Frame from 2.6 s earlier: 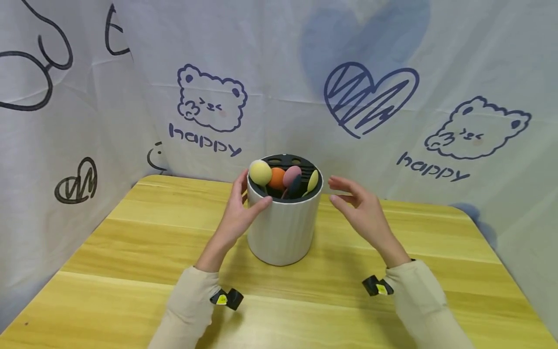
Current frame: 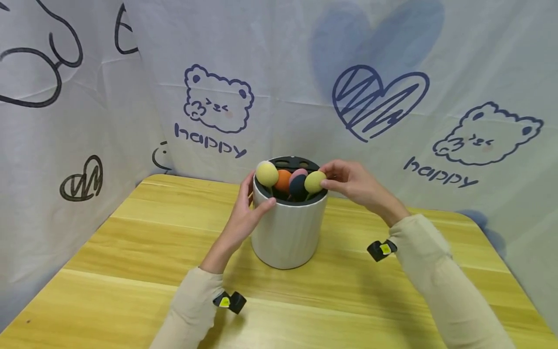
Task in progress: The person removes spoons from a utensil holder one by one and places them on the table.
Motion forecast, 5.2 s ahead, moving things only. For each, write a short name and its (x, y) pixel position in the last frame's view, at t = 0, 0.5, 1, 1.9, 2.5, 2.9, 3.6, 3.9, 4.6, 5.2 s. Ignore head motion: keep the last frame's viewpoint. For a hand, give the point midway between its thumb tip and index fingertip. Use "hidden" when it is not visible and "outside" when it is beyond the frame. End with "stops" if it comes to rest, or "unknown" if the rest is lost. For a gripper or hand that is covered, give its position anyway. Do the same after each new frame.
yellow plastic spoon: (315, 182) (316, 180) (318, 172) (324, 152) (330, 139) (337, 126) (345, 117) (347, 120) (357, 169) (351, 202)
right hand: (316, 180) (316, 179) (317, 170) (324, 149) (330, 135) (336, 121) (343, 111) (349, 115) (354, 162) (349, 193)

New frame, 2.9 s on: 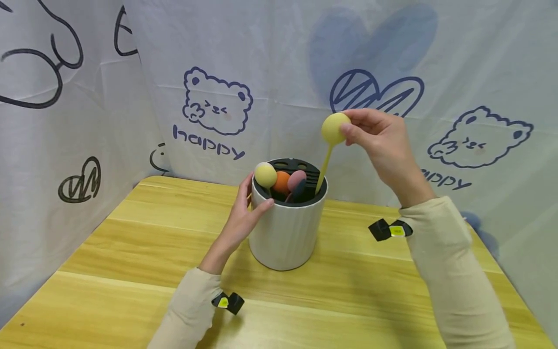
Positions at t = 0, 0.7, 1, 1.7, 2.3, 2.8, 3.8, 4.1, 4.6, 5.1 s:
yellow plastic spoon: (335, 130) (344, 116) (348, 119) (357, 169) (350, 201) (347, 218) (339, 235) (336, 243) stops
right hand: (334, 125) (341, 115) (346, 119) (351, 165) (346, 195) (342, 208) (335, 228) (333, 233) (331, 237) (331, 238)

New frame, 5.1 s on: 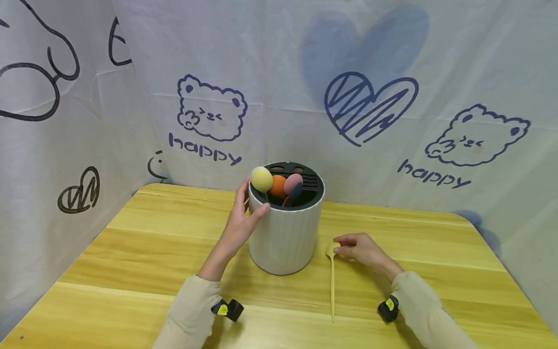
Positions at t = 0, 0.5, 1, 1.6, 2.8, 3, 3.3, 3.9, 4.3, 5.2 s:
dark blue plastic spoon: (296, 191) (296, 191) (296, 191) (296, 191) (296, 191) (296, 191) (296, 193) (291, 195) (292, 193) (297, 178)
right hand: (330, 241) (328, 243) (332, 229) (335, 210) (308, 184) (304, 181) (298, 186) (295, 195) (296, 193) (300, 176)

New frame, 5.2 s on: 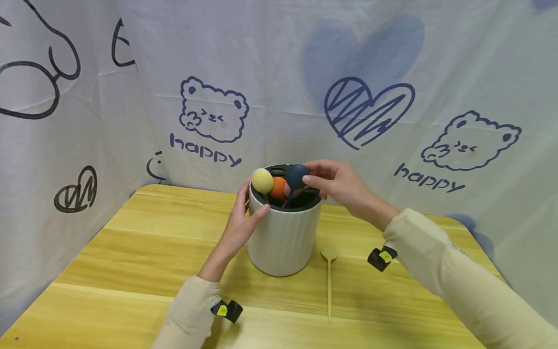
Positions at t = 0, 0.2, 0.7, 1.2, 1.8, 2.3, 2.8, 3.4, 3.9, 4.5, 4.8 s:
dark blue plastic spoon: (296, 177) (300, 168) (307, 152) (322, 136) (333, 124) (332, 143) (338, 170) (342, 189) (344, 214) (350, 229) (351, 236)
right hand: (300, 175) (302, 167) (310, 150) (324, 135) (335, 122) (334, 139) (337, 164) (340, 183) (341, 204) (346, 220) (348, 226)

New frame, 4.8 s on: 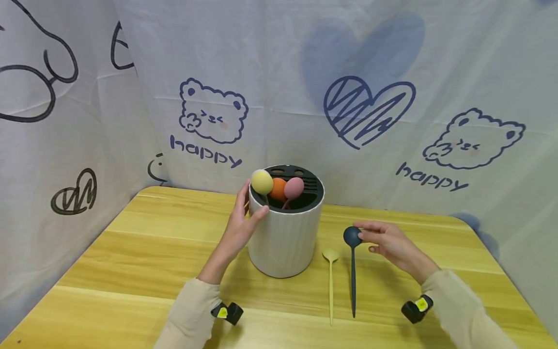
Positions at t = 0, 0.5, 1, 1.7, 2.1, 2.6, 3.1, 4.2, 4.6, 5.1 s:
dark blue plastic spoon: (352, 237) (351, 244) (350, 251) (348, 255) (348, 257) stops
right hand: (349, 226) (349, 236) (348, 242) (346, 245) (346, 247) (347, 247) (347, 243) (334, 199) (327, 187) (312, 171)

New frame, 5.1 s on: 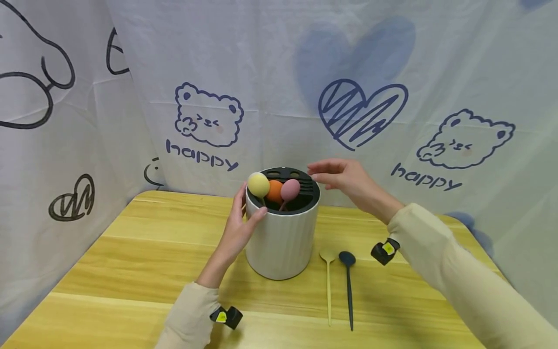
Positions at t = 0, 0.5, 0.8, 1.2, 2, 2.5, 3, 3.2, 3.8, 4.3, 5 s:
pink plastic spoon: (290, 189) (290, 189) (290, 191) (288, 190) (289, 185) (287, 179) (292, 170) (292, 168) (301, 152) (309, 142) (331, 125)
right hand: (308, 173) (290, 177) (290, 180) (290, 183) (290, 180) (289, 173) (293, 165) (294, 163) (300, 151) (309, 139) (330, 123)

